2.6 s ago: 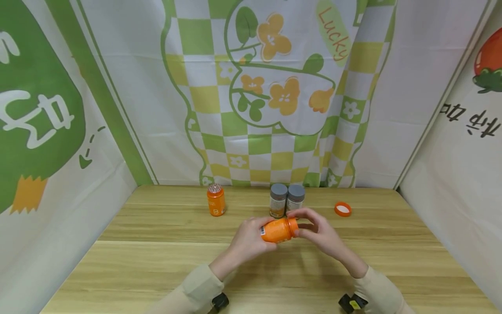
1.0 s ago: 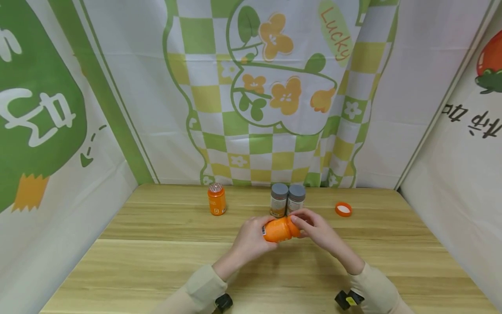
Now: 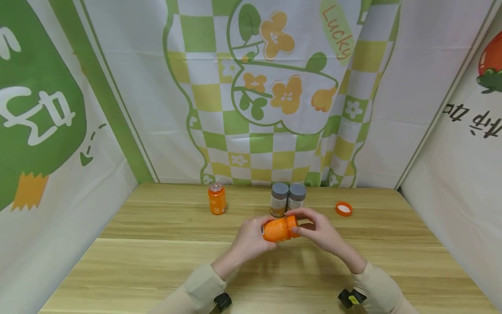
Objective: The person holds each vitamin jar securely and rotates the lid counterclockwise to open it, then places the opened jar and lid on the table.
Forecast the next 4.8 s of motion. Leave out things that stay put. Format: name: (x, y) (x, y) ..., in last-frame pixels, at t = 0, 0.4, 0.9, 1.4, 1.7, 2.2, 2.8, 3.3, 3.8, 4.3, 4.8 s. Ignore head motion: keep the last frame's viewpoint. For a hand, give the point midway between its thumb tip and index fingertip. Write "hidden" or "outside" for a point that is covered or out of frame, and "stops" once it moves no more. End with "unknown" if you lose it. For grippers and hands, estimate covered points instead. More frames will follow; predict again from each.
orange vitamin jar: (277, 230) (278, 230) (278, 231) (277, 229) (274, 227) (270, 222) (264, 220) (257, 219) (251, 218) (245, 216) (239, 216)
orange jar lid: (293, 226) (293, 226) (295, 225) (298, 220) (300, 219) (303, 218) (307, 217) (311, 217) (314, 218) (318, 221) (323, 222)
left hand: (270, 231) (272, 233) (273, 234) (271, 232) (268, 230) (264, 225) (259, 222) (254, 219) (248, 217) (242, 217) (235, 216)
right hand: (281, 220) (282, 222) (285, 222) (288, 217) (290, 216) (293, 214) (298, 214) (302, 214) (305, 214) (307, 217) (310, 219)

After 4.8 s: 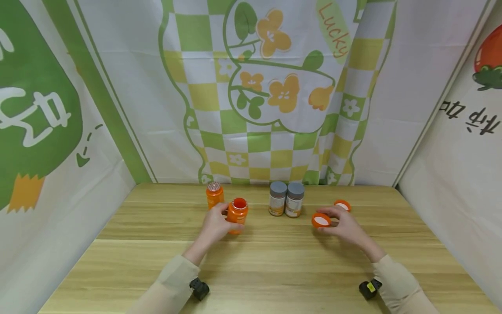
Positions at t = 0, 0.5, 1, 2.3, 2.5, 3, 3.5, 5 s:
orange vitamin jar: (237, 215) (231, 214) (225, 213) (214, 214) (213, 213) stops
orange jar lid: (322, 221) (328, 221) (336, 221) (345, 221) (347, 221) stops
left hand: (233, 215) (227, 212) (222, 213) (211, 212) (210, 212) (208, 212) stops
right hand: (308, 218) (316, 218) (323, 217) (332, 218) (333, 219) (335, 218) (337, 218) (339, 217)

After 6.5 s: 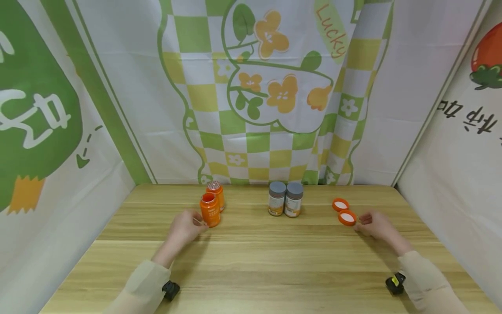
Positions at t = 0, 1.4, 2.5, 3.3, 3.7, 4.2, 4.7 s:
left hand: (200, 223) (225, 222) (243, 211) (252, 205) (255, 202) (262, 199) (268, 200)
right hand: (348, 221) (332, 228) (315, 223) (306, 221) (302, 221) (298, 222) (297, 222)

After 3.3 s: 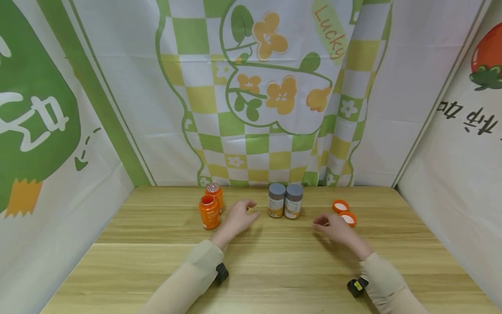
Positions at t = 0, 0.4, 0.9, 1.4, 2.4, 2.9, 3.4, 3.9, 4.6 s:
gray-lidded vitamin jar with white label: (276, 201) (276, 201) (276, 201) (276, 201) (274, 201) (271, 203) (269, 204) (270, 207) (273, 214)
left hand: (252, 207) (254, 204) (262, 200) (268, 202) (269, 203) (264, 205) (262, 207) (261, 211) (262, 219)
right hand: (306, 223) (302, 223) (298, 224) (297, 224) (296, 224) (292, 223) (289, 220) (286, 217) (283, 213)

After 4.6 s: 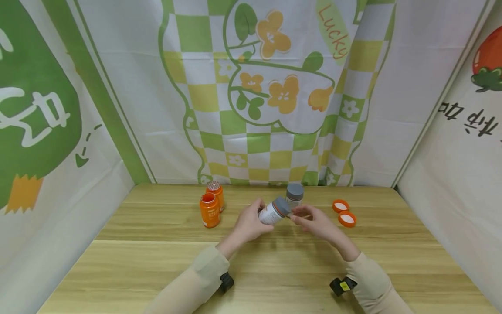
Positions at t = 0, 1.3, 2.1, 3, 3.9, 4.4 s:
gray-lidded vitamin jar with white label: (274, 213) (275, 223) (279, 225) stops
left hand: (262, 218) (265, 226) (269, 229) (273, 230) (272, 225) (274, 225)
right hand: (284, 212) (275, 209) (273, 210) (278, 210) stops

